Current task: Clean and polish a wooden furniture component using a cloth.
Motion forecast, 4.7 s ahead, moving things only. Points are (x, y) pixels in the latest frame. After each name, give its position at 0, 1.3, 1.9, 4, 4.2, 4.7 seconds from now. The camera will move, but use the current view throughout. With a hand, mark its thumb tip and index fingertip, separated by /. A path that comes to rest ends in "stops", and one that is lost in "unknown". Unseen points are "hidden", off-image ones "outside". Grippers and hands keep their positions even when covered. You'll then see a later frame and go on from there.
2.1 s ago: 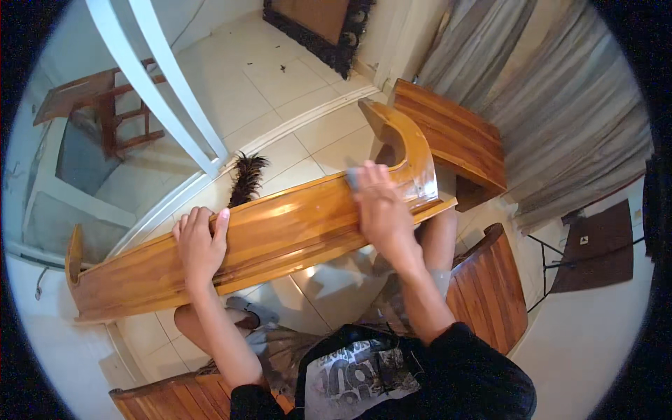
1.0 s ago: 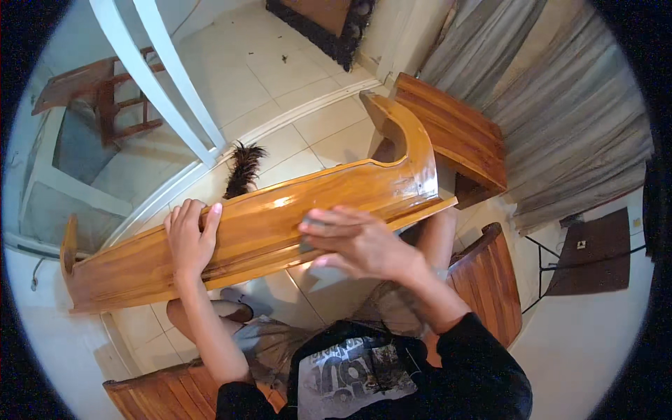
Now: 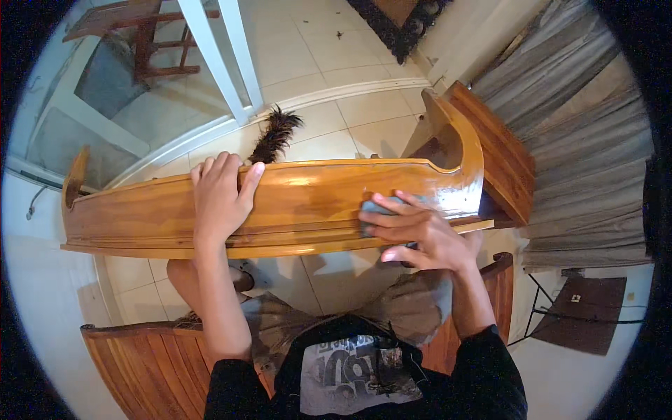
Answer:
gray-blue cloth: (388, 213) (393, 189) (356, 193) (217, 277) (224, 279) (257, 287)
left hand: (259, 169)/(240, 174) (214, 180)/(199, 172) (195, 191)/(185, 174) (210, 284)/(204, 265) (221, 306)/(211, 286) (235, 295)/(222, 282)
right hand: (384, 260)/(374, 234) (384, 209)/(384, 181) (358, 188)/(367, 166) (237, 282)/(243, 272) (242, 296)/(243, 291) (290, 294)/(278, 277)

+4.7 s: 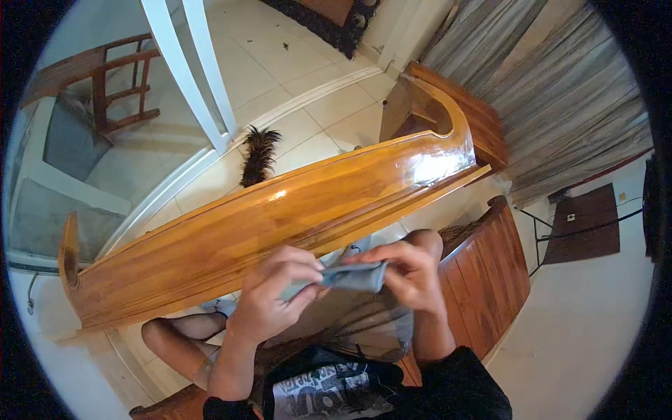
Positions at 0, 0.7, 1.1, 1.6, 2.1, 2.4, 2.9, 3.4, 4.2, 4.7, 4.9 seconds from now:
gray-blue cloth: (346, 276) (462, 177) (375, 219) (380, 213) (368, 216) (268, 265) (311, 242) (312, 237) (321, 240) (366, 214) (367, 208)
left hand: (329, 293)/(316, 284) (181, 235)/(168, 220) (183, 228)/(169, 219) (155, 243)/(138, 234) stops
right hand: (373, 272)/(362, 258) (473, 186)/(465, 176) (380, 230)/(382, 217) (384, 217)/(385, 211) (369, 218)/(373, 214) (280, 282)/(271, 263) (319, 248)/(313, 232) (314, 233)/(317, 230) (325, 243)/(327, 235) (372, 214)/(374, 204) (373, 205)/(376, 197)

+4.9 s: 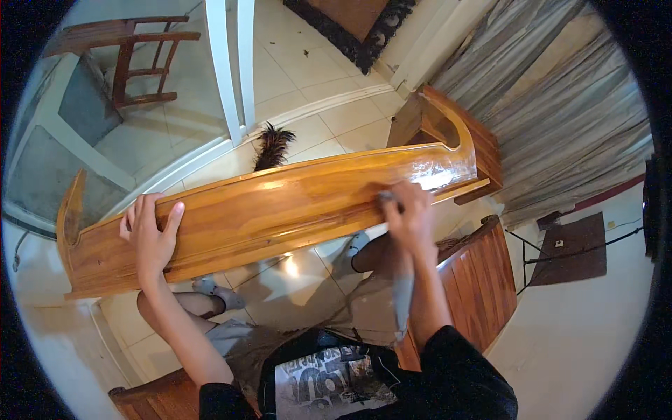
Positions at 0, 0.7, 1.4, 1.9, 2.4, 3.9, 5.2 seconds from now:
gray-blue cloth: (387, 198) (408, 186) (311, 205) (359, 174) (340, 165) (352, 164) (323, 174)
right hand: (393, 196)/(396, 190) (408, 197)/(408, 183) (309, 233)/(305, 204) (349, 190)/(351, 165) (338, 180)/(343, 160) (340, 183)/(345, 160) (305, 195)/(302, 167)

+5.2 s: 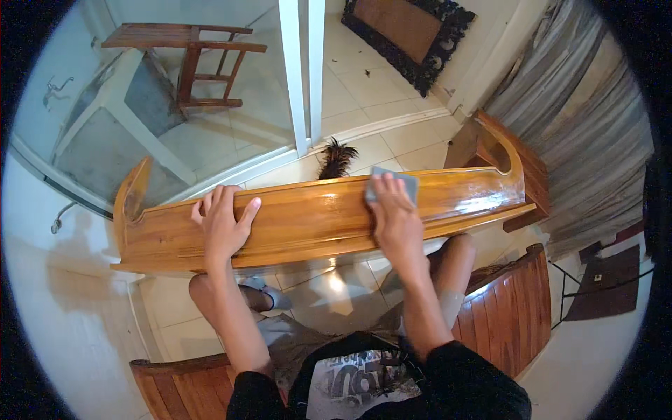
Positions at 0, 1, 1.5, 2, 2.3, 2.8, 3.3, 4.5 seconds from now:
gray-blue cloth: (392, 187) (303, 225) (306, 226) (345, 221) (314, 227) (272, 234) (306, 228) (373, 226)
left hand: (256, 201)/(238, 194) (255, 202)/(238, 189) (197, 251)/(198, 239) (241, 286)/(234, 262) (363, 419)/(415, 400) (365, 402)/(411, 389) (342, 410)/(370, 389) (162, 245)/(170, 254)
right hand: (374, 204)/(374, 179) (314, 258)/(294, 239) (320, 253)/(299, 240) (367, 250)/(340, 236) (334, 258)/(309, 243) (287, 265)/(270, 249) (319, 255)/(304, 245) (393, 252)/(372, 234)

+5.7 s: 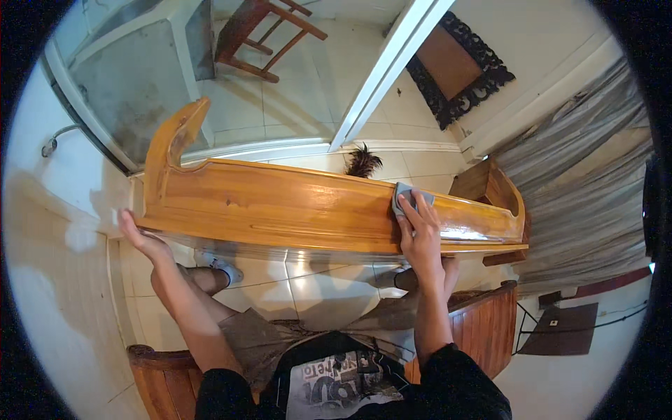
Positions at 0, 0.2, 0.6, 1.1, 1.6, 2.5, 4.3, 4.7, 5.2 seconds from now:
gray-blue cloth: (411, 201) (400, 199) (356, 192) (305, 183) (339, 187) (309, 212) (302, 186) (218, 173) (206, 174)
left hand: (123, 214)/(121, 208) (125, 218)/(140, 203) (122, 218)/(141, 225) (123, 218)/(138, 219) (124, 218)/(140, 220) (125, 219)/(143, 224) (133, 212)/(147, 211) (130, 212)/(148, 216) (135, 212)/(149, 219)
right hand: (405, 220)/(404, 198) (389, 213)/(387, 191) (359, 212)/(349, 185) (316, 198)/(293, 177) (354, 205)/(330, 185) (334, 231)/(303, 231) (331, 195)/(295, 177) (245, 176)/(211, 160) (231, 177)/(196, 161)

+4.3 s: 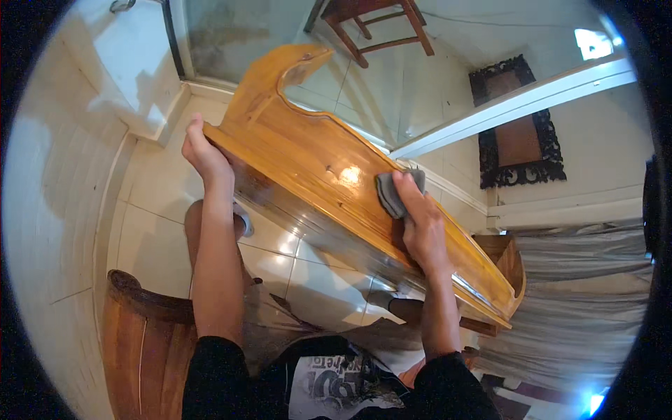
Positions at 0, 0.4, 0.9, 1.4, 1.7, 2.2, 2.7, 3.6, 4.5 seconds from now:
gray-blue cloth: (397, 191) (326, 133) (313, 127) (343, 147) (307, 124) (344, 178) (261, 122) (241, 97) (305, 51)
right hand: (416, 212)/(398, 179) (351, 152)/(328, 117) (336, 144)/(310, 107) (368, 165)/(345, 123) (329, 144)/(299, 105) (371, 208)/(324, 195) (285, 145)/(239, 133) (263, 119)/(221, 106) (313, 60)/(307, 47)

